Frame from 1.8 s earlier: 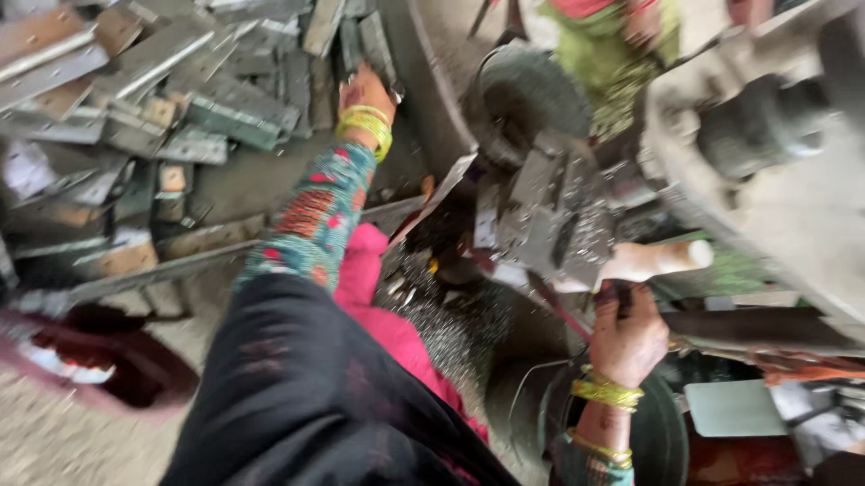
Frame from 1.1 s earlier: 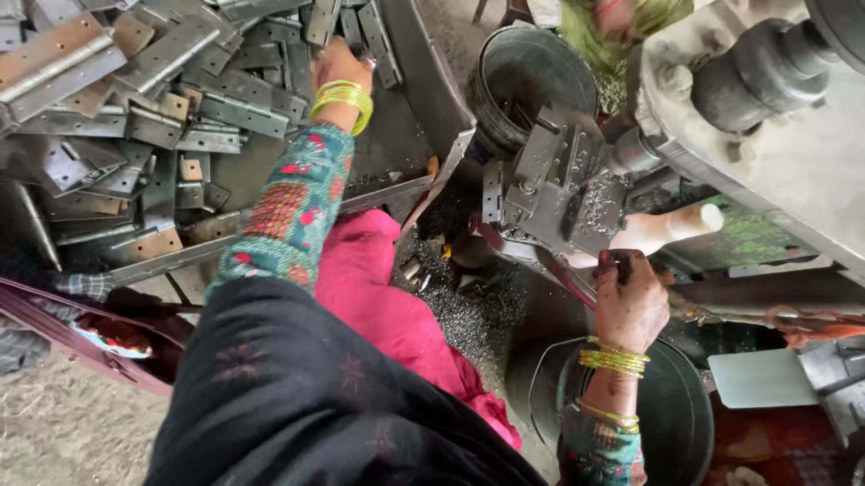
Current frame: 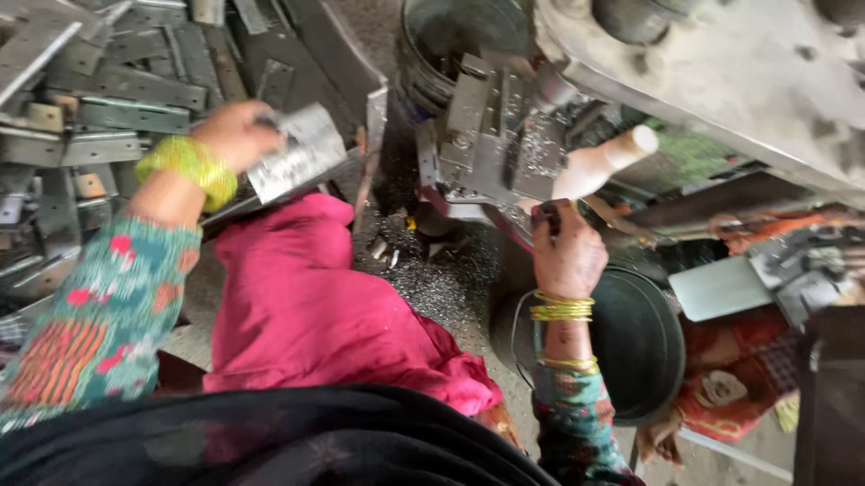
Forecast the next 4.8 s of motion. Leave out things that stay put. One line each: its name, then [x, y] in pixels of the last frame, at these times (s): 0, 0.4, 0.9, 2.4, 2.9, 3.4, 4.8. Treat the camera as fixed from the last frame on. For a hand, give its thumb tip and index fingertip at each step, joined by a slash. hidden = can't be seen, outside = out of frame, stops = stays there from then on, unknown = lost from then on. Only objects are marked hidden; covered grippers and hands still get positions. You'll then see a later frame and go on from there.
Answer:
steel butt hinge: [297, 151] [500, 128] [506, 114] [500, 106] [499, 98] [504, 112] [510, 95]
metal lever with dark red handle: [516, 232] [515, 243] [515, 252] [506, 258] [499, 264] [496, 284] [495, 276]
left hand: [284, 138]/[283, 120] [489, 166]/[495, 155] [502, 205]/[498, 192] [487, 167]/[489, 160] [479, 141]/[478, 141] [501, 142]/[506, 142] [493, 115]/[496, 99]
right hand: [540, 212]/[551, 207] [533, 227]/[543, 224] [529, 235]/[540, 228] [507, 278]/[514, 279] [497, 280]/[507, 284] [497, 288]/[503, 290] [488, 282]/[503, 283]

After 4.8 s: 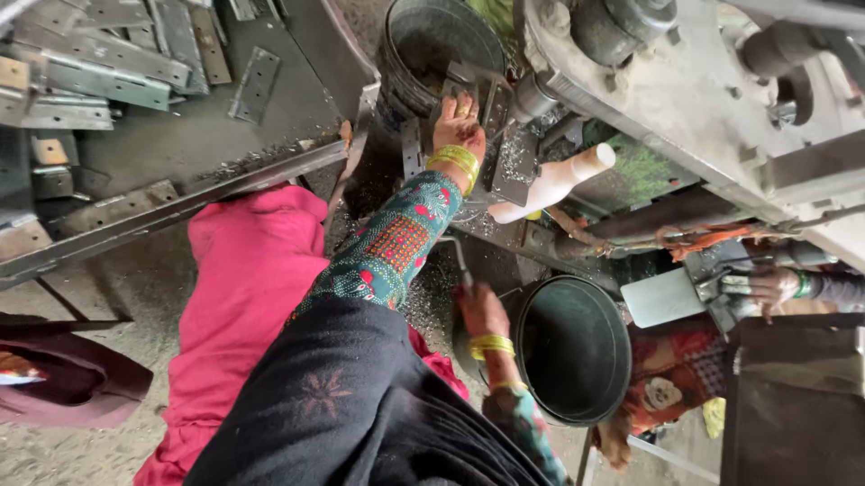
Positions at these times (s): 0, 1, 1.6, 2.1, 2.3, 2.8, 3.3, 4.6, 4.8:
steel butt hinge: [491, 108] [481, 174] [487, 142] [493, 132] [493, 121] [479, 112] [461, 136] [416, 244] [430, 237]
metal lever with dark red handle: [466, 279] [501, 262] [469, 281] [472, 285] [483, 268] [473, 267] [470, 286] [510, 234] [510, 234]
left hand: [473, 125]/[478, 110] [460, 194]/[457, 199] [456, 170]/[448, 169] [474, 166]/[471, 177] [478, 156]/[474, 163] [478, 148]/[474, 146] [438, 177]/[440, 164] [416, 230]/[420, 210] [417, 212]/[419, 212]
right hand: [459, 286]/[473, 287] [515, 237]/[527, 235] [459, 287]/[471, 294] [460, 295]/[467, 298] [476, 285]/[483, 287] [473, 288]/[482, 292] [472, 289]/[483, 285] [414, 264]/[426, 234] [451, 258]/[448, 235]

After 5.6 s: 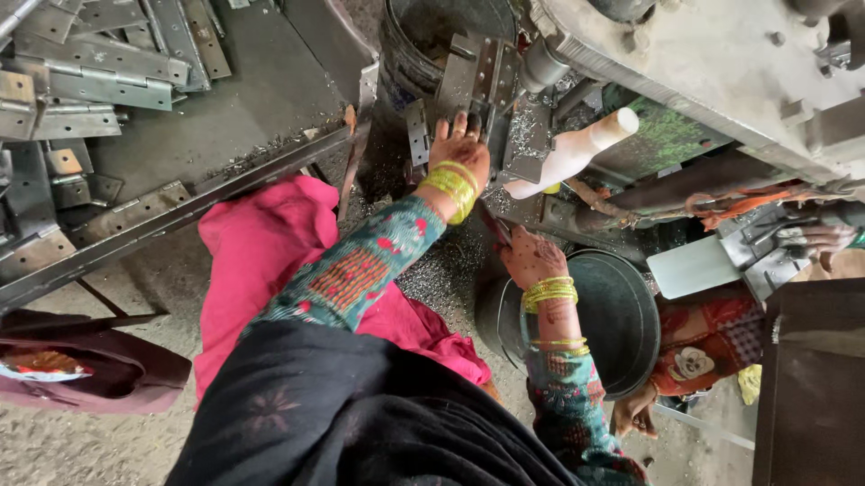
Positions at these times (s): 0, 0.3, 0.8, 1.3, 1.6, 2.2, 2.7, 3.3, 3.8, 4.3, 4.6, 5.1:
steel butt hinge: [493, 81] [495, 74] [489, 83] [488, 81] [484, 91] [486, 80] hidden hidden hidden [502, 107] [500, 126] [498, 138]
metal lever with dark red handle: [497, 232] [482, 265] [480, 266] [477, 264] [478, 257] [472, 264] [501, 253] [553, 219] [522, 216] [519, 217] [509, 221] [491, 271]
left hand: [477, 159]/[479, 140] [476, 159]/[475, 143] [471, 147]/[467, 134] [470, 154]/[463, 157] [475, 134]/[474, 114] [469, 124]/[470, 100] [476, 191]/[483, 168] [503, 168]/[512, 150] [479, 163]/[486, 139] [500, 152]/[507, 118] [491, 154]/[489, 133] [482, 173]/[484, 148]
right hand: [505, 250]/[518, 246] [472, 277]/[485, 282] [479, 273]/[489, 271] [471, 271]/[480, 278] [478, 270]/[486, 275] [467, 279]/[476, 289] [503, 267]/[518, 265] [549, 226]/[563, 214] [530, 214]/[542, 210] [535, 219]/[543, 215] [528, 228]/[540, 219] [494, 277]/[501, 281]

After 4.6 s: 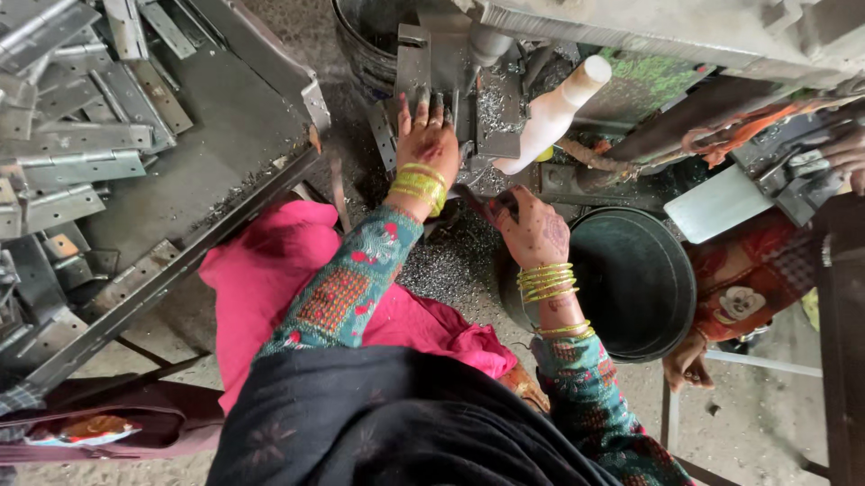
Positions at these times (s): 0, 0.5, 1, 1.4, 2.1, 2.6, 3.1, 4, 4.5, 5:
steel butt hinge: [451, 111] [452, 125] [453, 103] [453, 99] [456, 91] [454, 76] [447, 57] hidden hidden hidden
metal lever with dark red handle: [480, 208] [485, 257] [488, 246] [488, 242] [486, 247] [485, 250] [479, 255] [496, 215] [479, 212] [485, 214]
steel butt hinge: hidden hidden hidden hidden hidden hidden hidden [100, 33] [144, 54] [262, 140]
left hand: [448, 143]/[444, 120] [444, 164]/[441, 137] [446, 132]/[446, 116] [448, 134]/[441, 117] [446, 143]/[440, 133] [441, 127]/[442, 105] [443, 108]/[439, 81] [182, 101]/[172, 93] [214, 100]/[212, 105] [269, 169]/[248, 154]
right hand: [500, 212]/[512, 198] [488, 263]/[498, 265] [491, 258]/[497, 261] [486, 256]/[495, 257] [485, 259]/[492, 261] [480, 259]/[494, 266] [474, 262]/[489, 265] [539, 175]/[544, 183] [507, 185]/[517, 170] [507, 188]/[525, 182]

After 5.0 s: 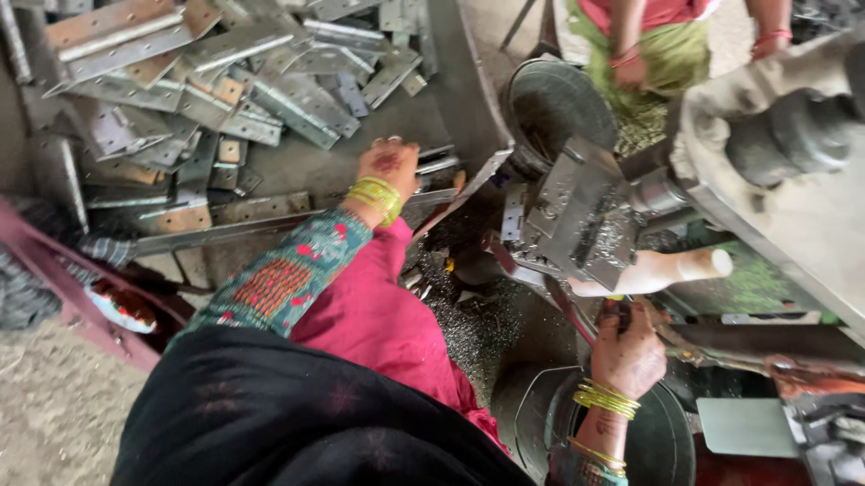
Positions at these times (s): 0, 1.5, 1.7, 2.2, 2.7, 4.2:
metal lever with dark red handle: [574, 315] [580, 321] [558, 321] [528, 349] [531, 346] [535, 341]
steel butt hinge: [430, 157] [590, 245] [587, 223] [583, 230] [592, 216] [593, 189]
steel butt hinge: [435, 171] [461, 182] stops
left hand: [416, 178]/[410, 159] [562, 278]/[570, 268] [564, 264]/[563, 256] [565, 246]/[569, 246] [571, 237]/[572, 235] [575, 208]/[572, 193]
right hand: [608, 306]/[623, 310] [585, 329]/[598, 325] [566, 337]/[581, 324] [522, 354]/[527, 364] [528, 353]/[537, 359] [531, 349]/[536, 362]

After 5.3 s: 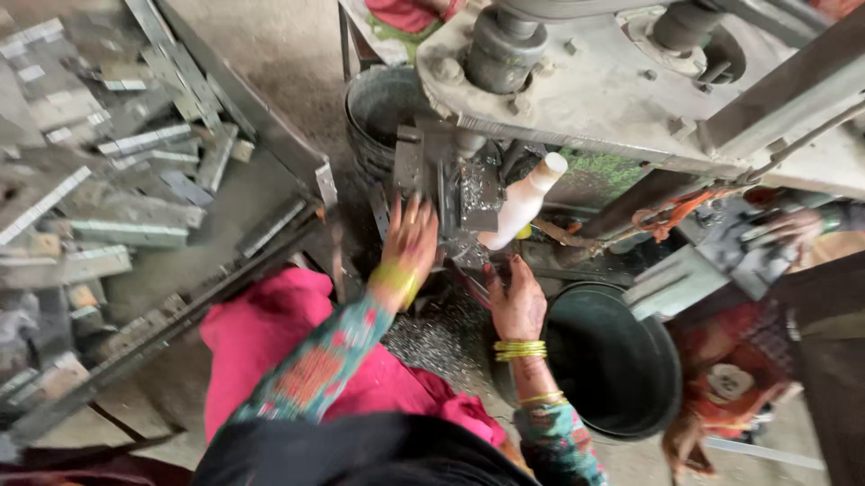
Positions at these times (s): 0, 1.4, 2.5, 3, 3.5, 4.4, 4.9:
metal lever with dark red handle: [477, 288] [475, 290] [470, 306] [468, 313] [471, 295] [479, 258] [488, 267]
steel butt hinge: [441, 193] [447, 180] [449, 151] [447, 160] [455, 120] hidden hidden
steel butt hinge: [272, 227] [272, 227] [272, 227] [272, 227] [272, 227] [270, 199] [250, 211]
left hand: [433, 232]/[433, 206] [445, 209]/[443, 196] [442, 191]/[439, 169] [444, 189]/[435, 167] [438, 153]/[433, 129] [264, 220]/[248, 210] [231, 215]/[229, 198]
right hand: [487, 270]/[504, 263] [475, 295]/[486, 296] [473, 310]/[480, 314] [465, 321]/[473, 327] [460, 309]/[472, 314] [492, 262]/[503, 248] [497, 266]/[506, 258]

